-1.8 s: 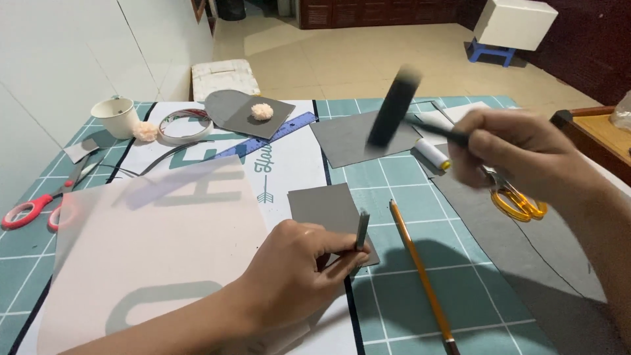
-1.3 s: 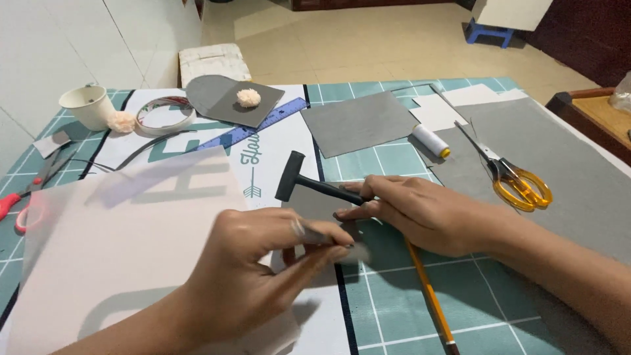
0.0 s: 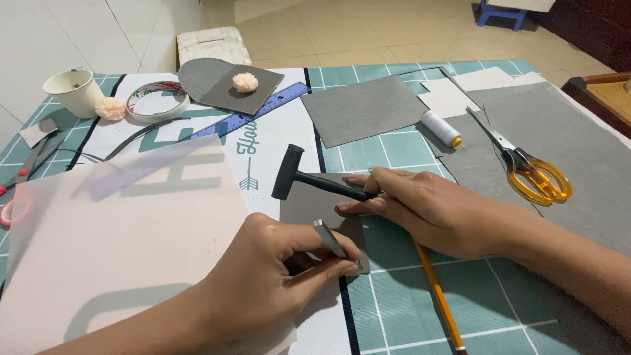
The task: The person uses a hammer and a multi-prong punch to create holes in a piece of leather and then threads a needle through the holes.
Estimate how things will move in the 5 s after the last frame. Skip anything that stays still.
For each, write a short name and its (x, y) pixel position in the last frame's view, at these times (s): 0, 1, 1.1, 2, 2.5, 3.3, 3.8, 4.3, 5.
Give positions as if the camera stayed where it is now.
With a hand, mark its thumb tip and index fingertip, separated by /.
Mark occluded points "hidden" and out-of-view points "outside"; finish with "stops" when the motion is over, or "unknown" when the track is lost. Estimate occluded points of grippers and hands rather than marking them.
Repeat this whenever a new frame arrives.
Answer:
small black hammer: (325, 184) (327, 184) (326, 184) (431, 178) (434, 172) (347, 150) (326, 183) (323, 185) (322, 188)
metal multi-prong punch: (335, 245) (366, 242) (367, 243) (358, 248) (360, 245) (363, 255) (320, 264) (348, 233) (347, 241)
left hand: (355, 270)/(365, 259) (371, 272)/(378, 264) (370, 273)/(377, 266) (366, 273)/(375, 269) (366, 273)/(377, 266) (366, 282)/(376, 273) (365, 269)/(374, 256) (367, 261)/(378, 247) (369, 269)/(373, 258)
right hand: (371, 201)/(383, 213) (369, 202)/(380, 216) (369, 201)/(380, 213) (494, 171)/(462, 160) (509, 164)/(473, 149) (393, 174)/(378, 173) (371, 197)/(367, 208) (371, 198)/(373, 212) (371, 201)/(375, 215)

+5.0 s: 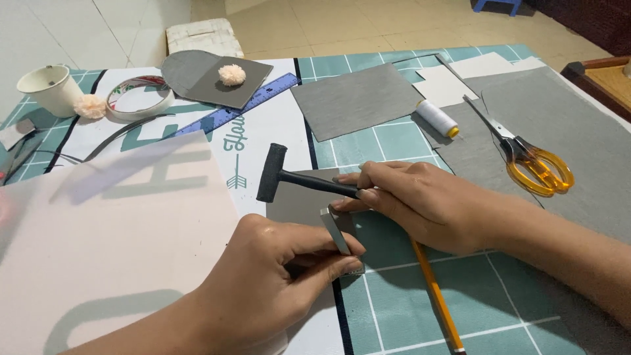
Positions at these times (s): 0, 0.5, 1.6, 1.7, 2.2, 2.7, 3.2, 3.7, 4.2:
metal multi-prong punch: (338, 239) (345, 237) (345, 236) (344, 236) (339, 234) (343, 239) (355, 230) (359, 236) (358, 242)

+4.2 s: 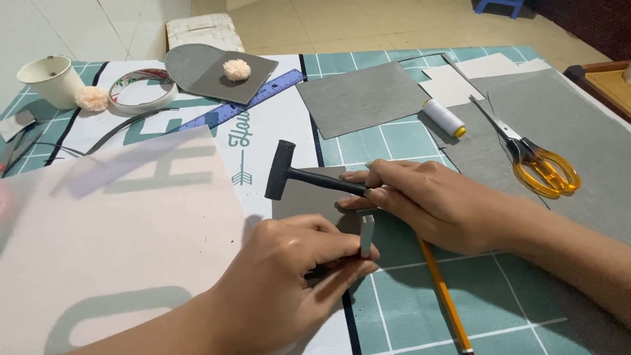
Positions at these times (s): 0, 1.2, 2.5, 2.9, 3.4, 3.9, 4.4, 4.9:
small black hammer: (319, 180) (528, 75) (427, 167) (356, 146) (348, 156) stops
metal multi-prong punch: (366, 241) (370, 241) (366, 242) (338, 230) (297, 198) (242, 181) (215, 184) (215, 184)
small dark gray leather rectangle: (319, 208) (319, 208) (319, 208) (319, 208) (326, 268) (374, 224) (318, 274) (308, 287)
left hand: (373, 270)/(373, 266) (376, 280)/(383, 274) (377, 280)/(369, 293) (370, 270)/(378, 257) (339, 232)/(358, 217) (240, 187)/(233, 125) (314, 237)/(333, 168) (252, 298)/(222, 302)
right hand: (371, 194)/(370, 206) (581, 94)/(524, 94) (495, 155)/(463, 147) (397, 154)/(391, 160) (365, 268)/(336, 263) (418, 224)/(386, 212) (390, 279)/(349, 263) (381, 212)/(372, 208)

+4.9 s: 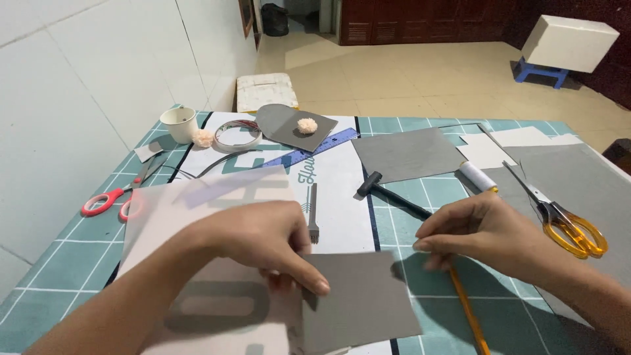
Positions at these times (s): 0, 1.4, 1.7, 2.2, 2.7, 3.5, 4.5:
small dark gray leather rectangle: (359, 300) (348, 285) stops
sewing needle with thread: hidden hidden hidden hidden (333, 167) (394, 222) (383, 238)
left hand: (328, 290)/(303, 292) (221, 121)/(218, 122) (242, 122)/(244, 124) (237, 118)/(237, 124) (353, 173)/(355, 183) (307, 256)/(300, 269) (370, 225)/(356, 226)
right hand: (423, 246)/(415, 243) (415, 259)/(401, 251) (421, 263)/(399, 251) (421, 261)/(399, 251) (400, 221)/(381, 184) (405, 219)/(399, 234) (394, 241)/(386, 245)

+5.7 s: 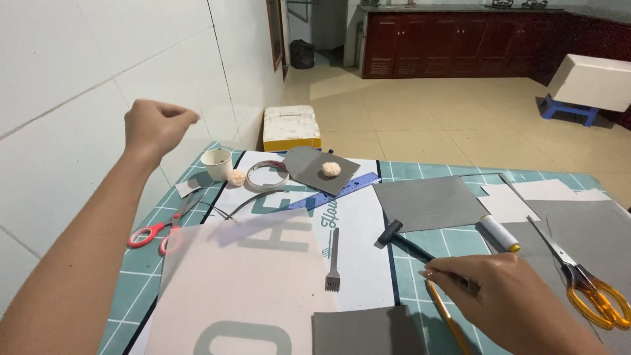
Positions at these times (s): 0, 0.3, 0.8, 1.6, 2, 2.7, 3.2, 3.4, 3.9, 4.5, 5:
small dark gray leather rectangle: (365, 334) (365, 334) (365, 334) (374, 343) (394, 300) (411, 318) (402, 333) (406, 331) (387, 304) (398, 342) (398, 340)
sewing needle with thread: (421, 273) hidden hidden (426, 252) (428, 258) (430, 270) (414, 298) (417, 294) (426, 277) (407, 296) (410, 298)
left hand: (194, 118)/(196, 120) (196, 147)/(206, 149) (225, 142)/(228, 134) (397, 308)/(380, 305) (378, 259)/(370, 240) (395, 282)/(394, 269) (410, 306)/(406, 293) (412, 307)/(407, 292) (386, 257)/(364, 289) (409, 318)/(399, 338) (406, 297)/(401, 301)
right hand: (433, 280)/(421, 272) (425, 288)/(423, 253) (453, 268)/(424, 248) (435, 259)/(424, 264) (462, 248)/(468, 266) (436, 266)/(433, 280) (422, 296)/(412, 310) (425, 292)/(417, 308) (431, 272)/(421, 289) (418, 297)/(398, 303) (417, 296)/(397, 304)

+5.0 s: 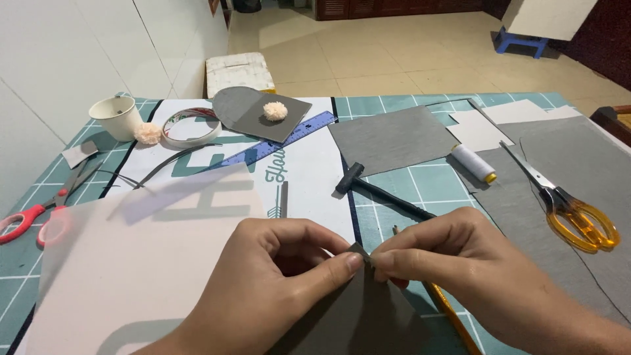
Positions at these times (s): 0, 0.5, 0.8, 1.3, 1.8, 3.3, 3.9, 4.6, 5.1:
small dark gray leather rectangle: (355, 318) (354, 320) (355, 320) (355, 322) (364, 318) (361, 315) (351, 312) (343, 307) (345, 315)
sewing needle with thread: (369, 259) (370, 260) (370, 259) (369, 260) (363, 261) (359, 251) (355, 248) (356, 249) (359, 244)
left hand: (362, 260)/(356, 266) (365, 265)/(357, 272) (369, 262)/(361, 268) (368, 265)/(362, 268) (357, 270)/(359, 264) (353, 258)/(352, 251) (345, 265)/(345, 256) (351, 301)/(348, 256) (356, 272)/(348, 256)
right hand: (378, 256)/(354, 267) (378, 258)/(364, 279) (377, 258)/(364, 279) (383, 260)/(371, 282) (374, 258)/(359, 280) (370, 254)/(357, 278) (369, 258)/(346, 267) (372, 248)/(358, 277) (375, 244)/(369, 285)

